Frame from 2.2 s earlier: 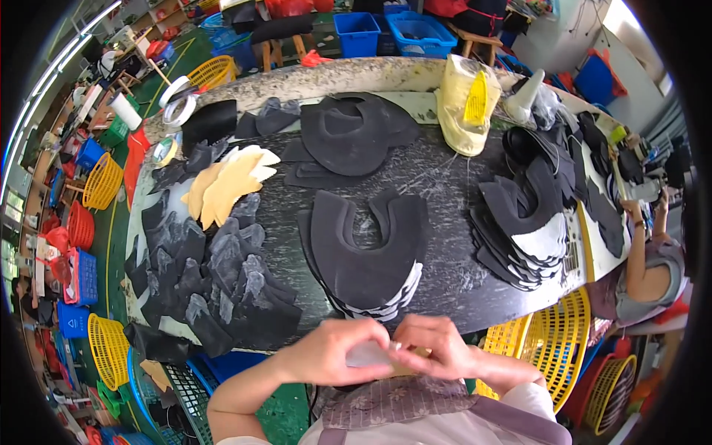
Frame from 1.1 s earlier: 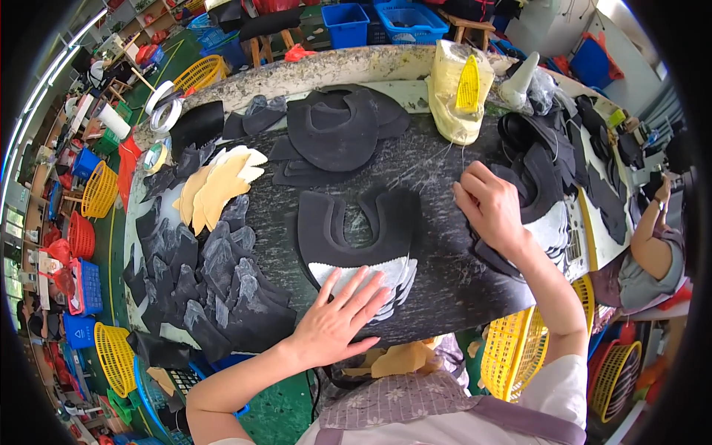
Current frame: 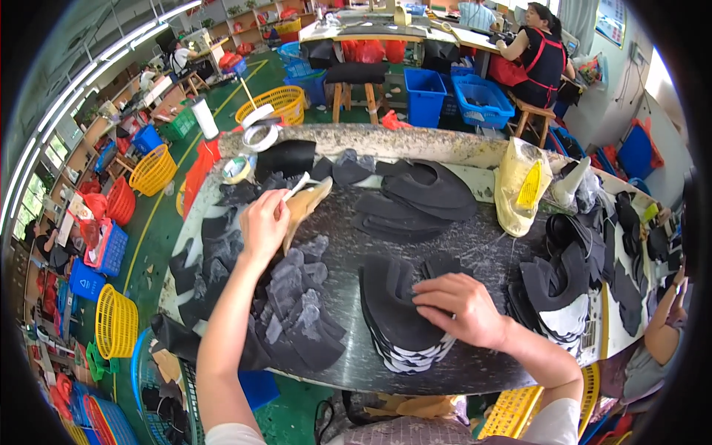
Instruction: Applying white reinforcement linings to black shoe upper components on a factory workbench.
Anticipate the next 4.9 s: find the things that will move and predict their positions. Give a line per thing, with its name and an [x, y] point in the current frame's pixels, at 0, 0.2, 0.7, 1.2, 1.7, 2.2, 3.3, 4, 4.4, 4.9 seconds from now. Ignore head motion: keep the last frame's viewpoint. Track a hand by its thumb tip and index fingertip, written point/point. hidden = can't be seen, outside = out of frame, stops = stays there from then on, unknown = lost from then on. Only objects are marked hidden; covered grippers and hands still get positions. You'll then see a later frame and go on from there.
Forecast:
white reinforcement lining: [296, 187] [324, 203] [328, 212] [449, 295] [409, 349] [409, 389] [419, 327] hidden hidden hidden
white reinforcement lining: hidden hidden hidden [340, 221] [335, 230] [335, 230] [352, 226] [395, 296] [421, 346] [413, 388]
black shoe upper: [439, 191] [439, 191] [439, 191] [439, 191] [439, 191] [439, 191] [432, 173] [416, 300] stops
left hand: [285, 205]/[288, 195] [299, 199]/[305, 189] [302, 202]/[304, 201] [335, 215]/[337, 217] [386, 345]/[396, 348] [417, 402]/[414, 371] [343, 248]/[334, 234] [370, 330]/[379, 322] [408, 403]/[406, 388] [410, 414]/[409, 378]
right hand: [422, 314]/[420, 301] [371, 251]/[360, 216] [344, 206]/[344, 212] [459, 312]/[473, 321] [439, 371]/[449, 374] [432, 394]/[436, 382] [463, 187]/[460, 174] [415, 346]/[409, 349] [420, 394]/[435, 395] [426, 395]/[433, 384]

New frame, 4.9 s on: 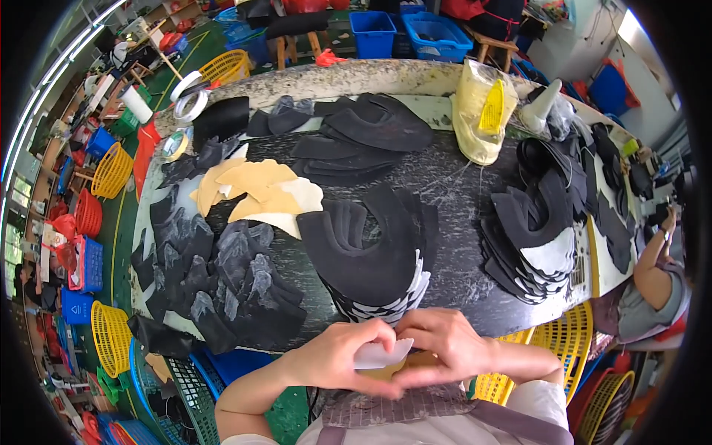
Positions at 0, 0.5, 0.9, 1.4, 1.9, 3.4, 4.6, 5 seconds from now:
white reinforcement lining: [380, 354] [385, 279] [371, 280] [377, 281] [377, 281] hidden hidden hidden
white reinforcement lining: hidden hidden [257, 177] [260, 177] [205, 154] [356, 333] [386, 273] [386, 273]
black shoe upper: [384, 126] [384, 126] [384, 126] [386, 133] [364, 156] [382, 245] stops
black shoe upper: hidden hidden hidden hidden hidden [380, 157] [380, 157] [355, 108]
left hand: [385, 382]/[377, 340] [370, 289]/[369, 260] [310, 237]/[306, 220] [257, 206]/[271, 190] [258, 180]/[259, 172] [330, 334]/[336, 338] [356, 268]/[347, 240] [368, 228]/[366, 194]
right hand: [401, 357]/[407, 344] [402, 268]/[425, 264] [389, 333]/[384, 286] [420, 152]/[410, 137] [381, 199]/[378, 192] [412, 340]/[427, 346] [423, 202]/[433, 196] [398, 116]/[394, 104]

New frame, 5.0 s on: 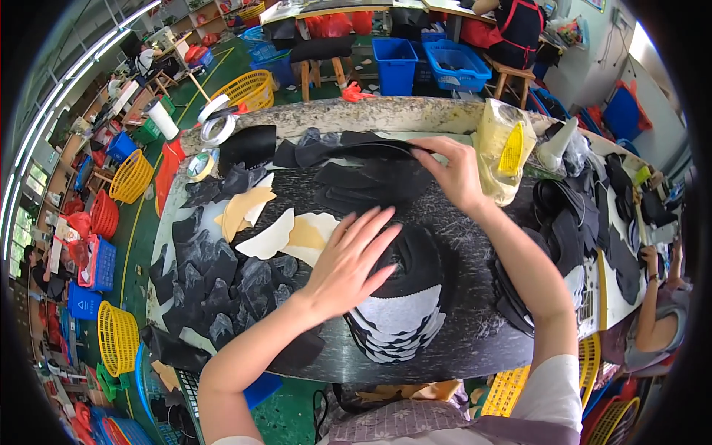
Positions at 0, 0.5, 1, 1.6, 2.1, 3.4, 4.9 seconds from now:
white reinforcement lining: [268, 236] [268, 236] [276, 226] [296, 259] [347, 346] [389, 310] hidden
white reinforcement lining: hidden hidden hidden [236, 266] [236, 266] [301, 241] [359, 272]
black shoe upper: [376, 150] [375, 159] [385, 292] [383, 280] [383, 280] [383, 280] hidden
black shoe upper: hidden hidden [362, 192] [362, 192] [362, 192] [376, 186] [395, 292]
left hand: [383, 265]/[383, 233] [387, 235]/[385, 191] [285, 228]/[275, 218] [325, 303]/[334, 280] [325, 348]/[336, 348] [310, 265]/[307, 239] [354, 312]/[342, 302]
right hand: [416, 157]/[412, 144] [391, 185]/[394, 175] [400, 326]/[390, 309] [358, 297]/[353, 303] [401, 356]/[410, 355] [404, 231]/[404, 218] [366, 322]/[364, 316]

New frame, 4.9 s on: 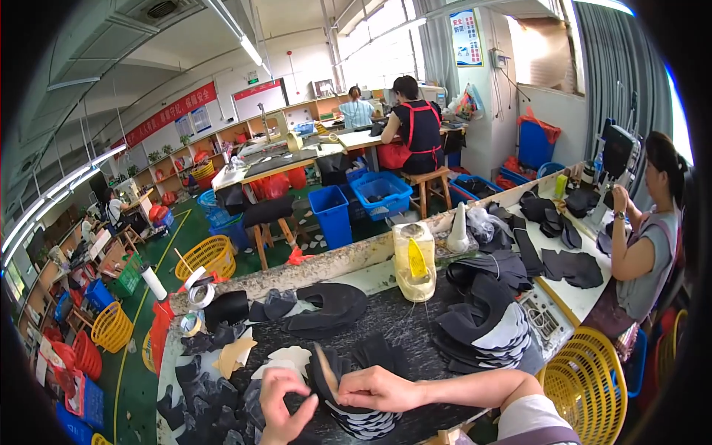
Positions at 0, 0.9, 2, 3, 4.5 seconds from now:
white reinforcement lining: [326, 373] outside [374, 401] hidden hidden
white reinforcement lining: [278, 368] [278, 368] [278, 368] [245, 375] [367, 398]
black shoe upper: [336, 306] [336, 306] [330, 283] [370, 385] [370, 385]
left hand: [332, 400]/[321, 395] outside/[358, 444] [331, 362]/[324, 347] [242, 368]/[236, 357] [350, 404]/[340, 388]
right hand: [343, 405]/[342, 403] outside/[390, 444] [344, 282]/[341, 274] [296, 380]/[293, 384] [389, 391]/[397, 386]

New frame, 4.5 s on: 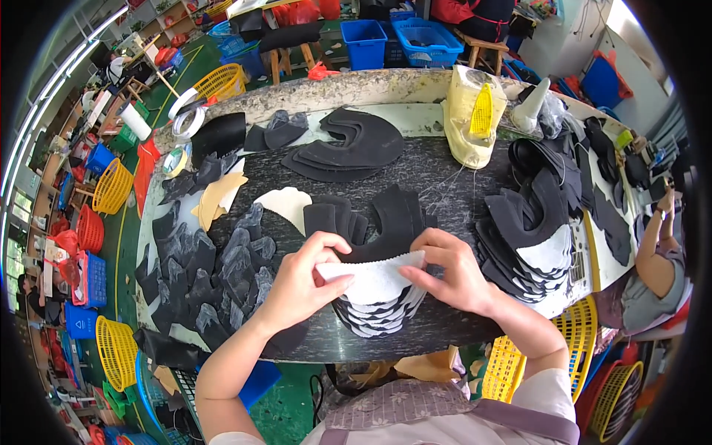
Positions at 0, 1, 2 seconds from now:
white reinforcement lining: [285, 206] [243, 144] [352, 285]
black shoe upper: [365, 142] [353, 132] [349, 246]
left hand: [350, 284]/[341, 257] [266, 151]/[270, 152] [384, 332]/[358, 326]
right hand: [404, 277]/[414, 272] [383, 123]/[384, 122] [374, 314]/[381, 319]

